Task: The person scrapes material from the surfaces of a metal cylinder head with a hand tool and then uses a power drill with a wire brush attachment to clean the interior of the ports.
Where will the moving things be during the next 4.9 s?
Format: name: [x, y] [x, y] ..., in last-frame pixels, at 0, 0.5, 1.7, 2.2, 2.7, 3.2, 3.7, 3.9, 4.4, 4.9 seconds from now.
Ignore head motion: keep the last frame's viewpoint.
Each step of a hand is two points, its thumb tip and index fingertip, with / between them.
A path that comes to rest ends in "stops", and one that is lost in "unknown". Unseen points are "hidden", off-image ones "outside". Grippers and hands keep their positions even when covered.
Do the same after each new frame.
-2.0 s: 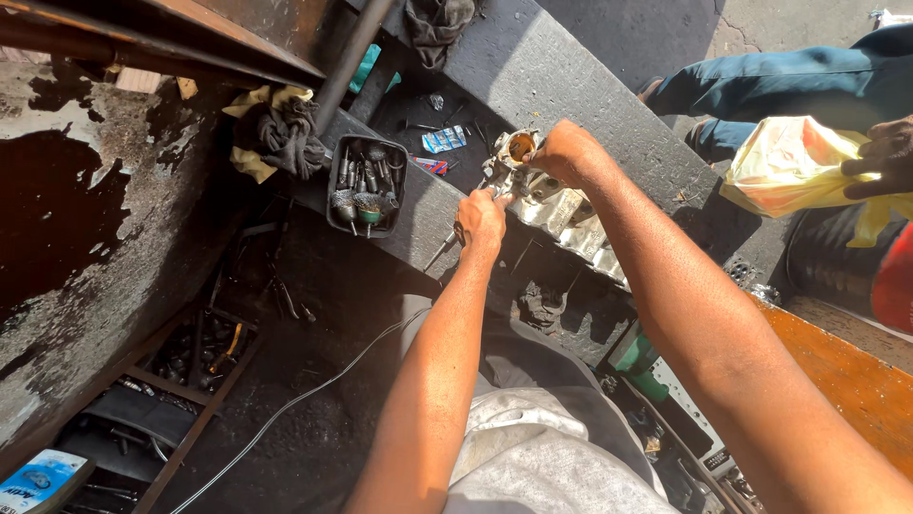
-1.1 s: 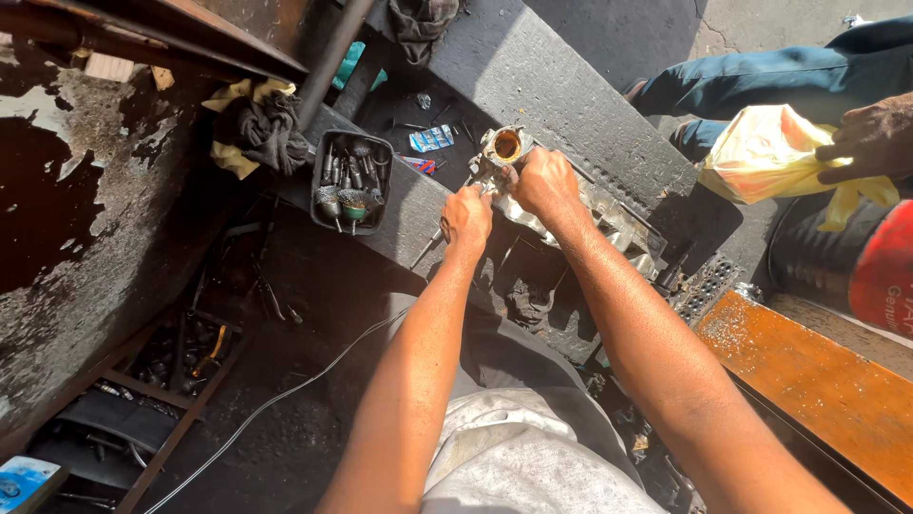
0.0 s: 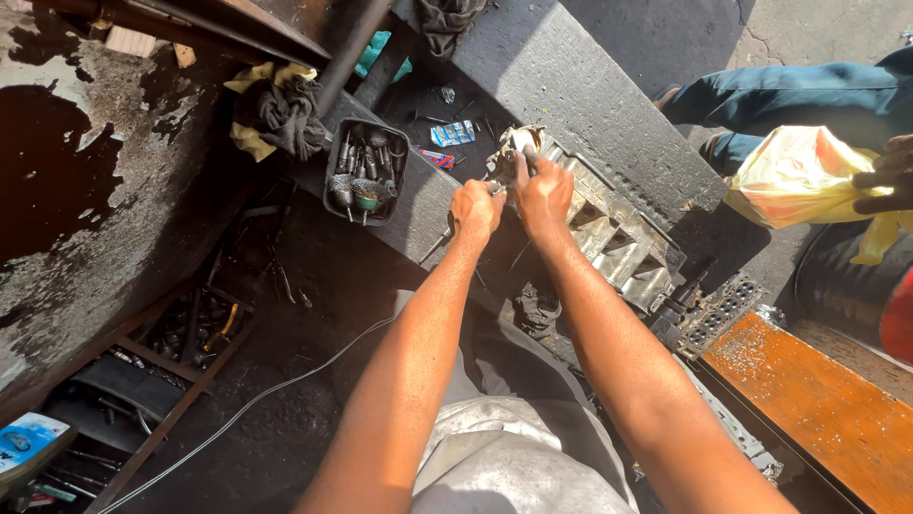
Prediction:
flat metal scraper: [525, 144] [522, 169] [521, 165] [521, 151] [534, 137] hidden hidden hidden hidden hidden
left hand: [502, 196]/[495, 187] [501, 195]/[492, 188] [500, 200]/[488, 194] [503, 197]/[494, 191] [495, 196]/[491, 196] [502, 202]/[489, 202] [503, 198]/[492, 204] [499, 201]/[489, 201] [502, 202]/[491, 197] [493, 209]/[482, 209]
right hand: [515, 162]/[524, 156] [513, 176]/[521, 171] [512, 177]/[520, 173] [519, 160]/[525, 157] [510, 151]/[511, 151] [504, 161]/[505, 167] [494, 146]/[499, 154] [494, 143]/[500, 150] [490, 148]/[496, 149] [485, 160]/[492, 164]

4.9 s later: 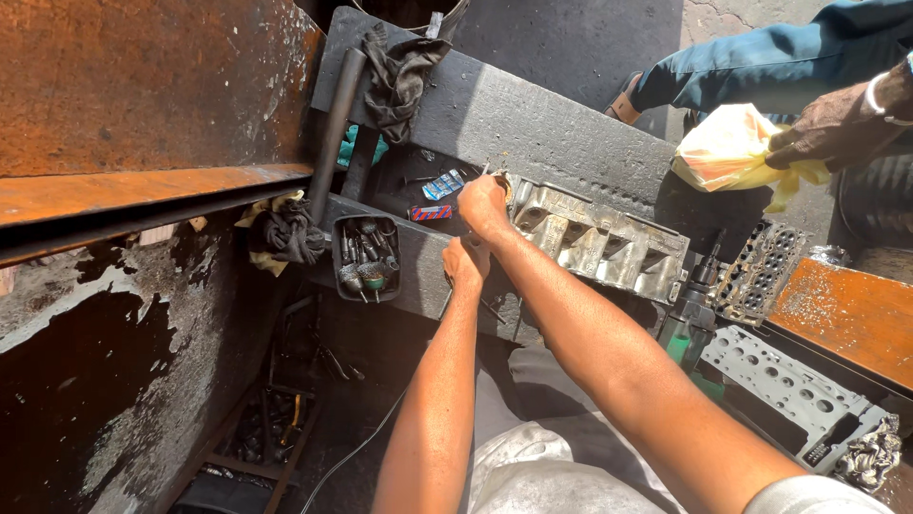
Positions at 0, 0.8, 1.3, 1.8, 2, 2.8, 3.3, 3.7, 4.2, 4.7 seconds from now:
flat metal scraper: hidden [505, 150] [500, 164] [501, 146] [501, 151] [499, 171] [481, 187] [490, 168] [513, 187] [509, 216]
left hand: [487, 242]/[477, 245] [496, 232]/[480, 231] [492, 230]/[480, 228] [493, 228]/[479, 226] [494, 227]/[480, 226] [491, 229]/[474, 226] [474, 231]/[480, 237] [464, 234]/[474, 234] [498, 236]/[482, 235] [497, 237]/[481, 236]
right hand: [464, 204]/[472, 204] [508, 162]/[510, 155] [496, 163]/[519, 154] [504, 146]/[533, 135] [495, 160]/[511, 146] [506, 186]/[508, 176] [482, 184]/[481, 215] [483, 195]/[500, 177] [516, 212]/[516, 193] [512, 223]/[515, 213]

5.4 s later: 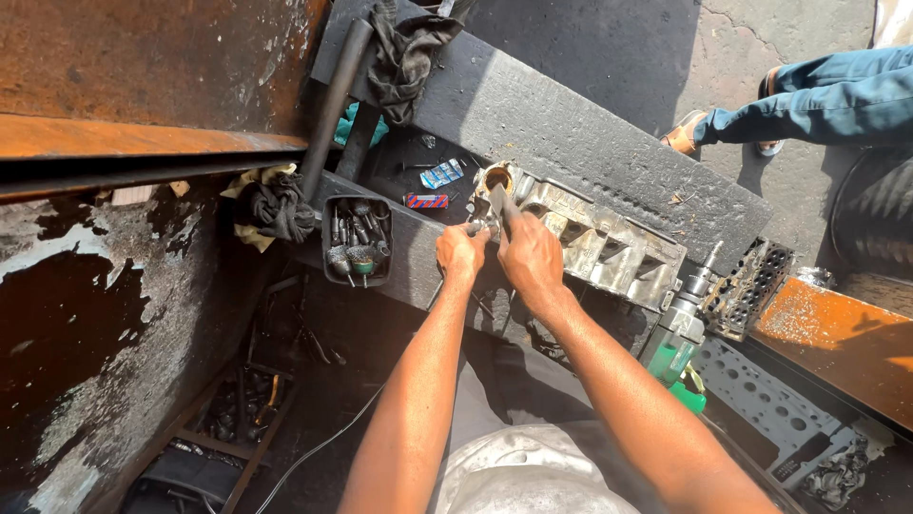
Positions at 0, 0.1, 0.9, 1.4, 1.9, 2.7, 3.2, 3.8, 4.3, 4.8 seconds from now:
flat metal scraper: [499, 201] [485, 180] [464, 205] [466, 208] [484, 191] [479, 217] [496, 285] [528, 319] [530, 336] [526, 339]
left hand: [487, 231]/[475, 227] [486, 231]/[477, 225] [420, 270]/[415, 267] [396, 289]/[392, 286] [388, 310]/[387, 311] [392, 316]/[391, 319] [455, 220]/[450, 193] [464, 211]/[456, 205] [461, 203]/[461, 195] [457, 212]/[448, 205]
right hand: [497, 229]/[504, 200] [493, 233]/[508, 193] [462, 238]/[474, 238] [456, 231]/[465, 239] [473, 217]/[486, 221] [452, 234]/[462, 240] [500, 309]/[510, 317] [532, 346]/[538, 353] [535, 365]/[540, 372] [535, 364]/[540, 353]

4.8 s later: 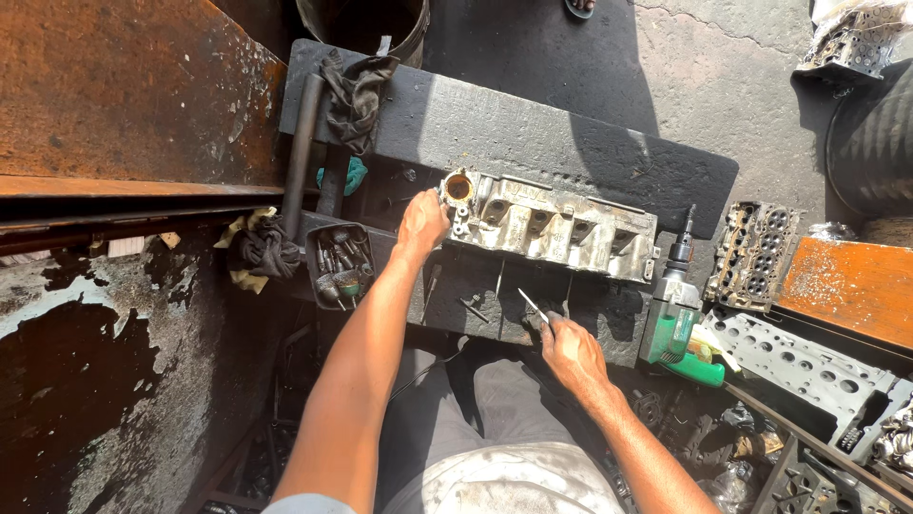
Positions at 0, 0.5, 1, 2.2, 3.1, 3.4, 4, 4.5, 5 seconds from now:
flat metal scraper: [535, 308] [483, 215] [494, 199] [533, 319] [501, 292] stops
small dirty grey rag: [532, 326] [532, 326] [532, 326] [532, 326] [567, 322] [616, 273] [566, 255] [597, 269] [530, 254]
left hand: [445, 208]/[436, 204] [465, 238]/[449, 224] [462, 232]/[452, 223] [460, 205]/[448, 211] [414, 339]/[401, 326] [398, 357]/[386, 347] [384, 400]/[373, 393] [372, 401]/[362, 394] [373, 402]/[364, 396]
right hand: [544, 324]/[548, 315] [483, 242]/[485, 218] [497, 218]/[499, 196] [539, 336]/[543, 321] [603, 339]/[611, 331] [648, 296]/[657, 289] [599, 278]/[583, 267] [614, 296]/[612, 277] [550, 282]/[539, 265]

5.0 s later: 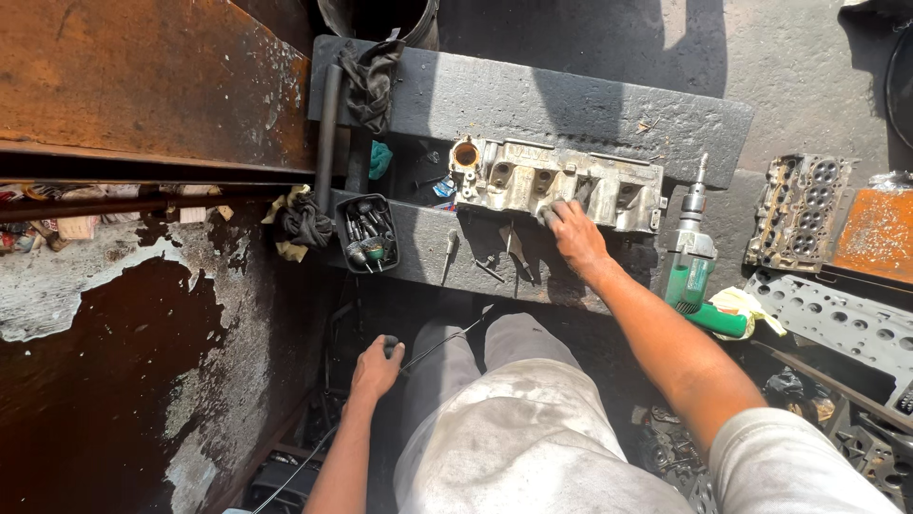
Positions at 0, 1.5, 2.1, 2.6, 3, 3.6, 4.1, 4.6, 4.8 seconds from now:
small dirty grey rag: [551, 213] [511, 192] [525, 270] [493, 197] [497, 206] [515, 198] [542, 261] [567, 297] [529, 323]
left hand: [400, 345]/[393, 342] [405, 332]/[399, 331] [401, 341]/[396, 342] [399, 330]/[393, 329] [392, 340]/[386, 340] [388, 336]/[383, 336] [395, 327]/[390, 326] [448, 299]/[441, 285] [499, 303]/[504, 301]
right hand: [560, 226]/[549, 210] [504, 217]/[499, 187] [530, 278]/[531, 261] [502, 218]/[505, 193] [510, 226]/[507, 224] [523, 223]/[516, 200] [547, 263]/[552, 262] [566, 292]/[579, 292] [548, 318]/[550, 308]

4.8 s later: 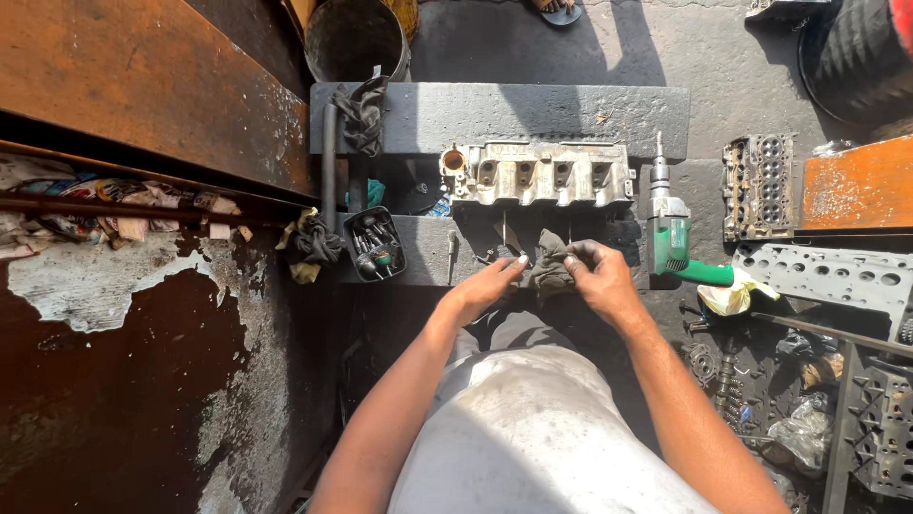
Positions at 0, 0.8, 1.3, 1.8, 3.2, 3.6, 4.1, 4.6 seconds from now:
small dirty grey rag: [549, 266] [440, 237] [446, 250] stops
green power drill: [669, 237] [669, 237] [669, 237] [680, 240] [625, 330] [625, 347] [714, 377] [733, 380]
metal drill bit: [659, 144] [659, 144] [659, 144] [671, 150] [572, 148] [544, 207] [526, 257] hidden
left hand: [519, 263]/[522, 266] [441, 261]/[431, 269] [500, 311]/[496, 319] [566, 320]/[558, 327] [660, 234]/[643, 228] [599, 237]/[583, 229] [536, 265]/[531, 274] [537, 270]/[520, 263]
right hand: [564, 263]/[564, 258] [637, 342]/[638, 325] [677, 296]/[706, 248] [696, 285]/[717, 234] [644, 372]/[653, 318] [686, 395]/[673, 333] [715, 430]/[716, 405] [738, 424]/[738, 420]

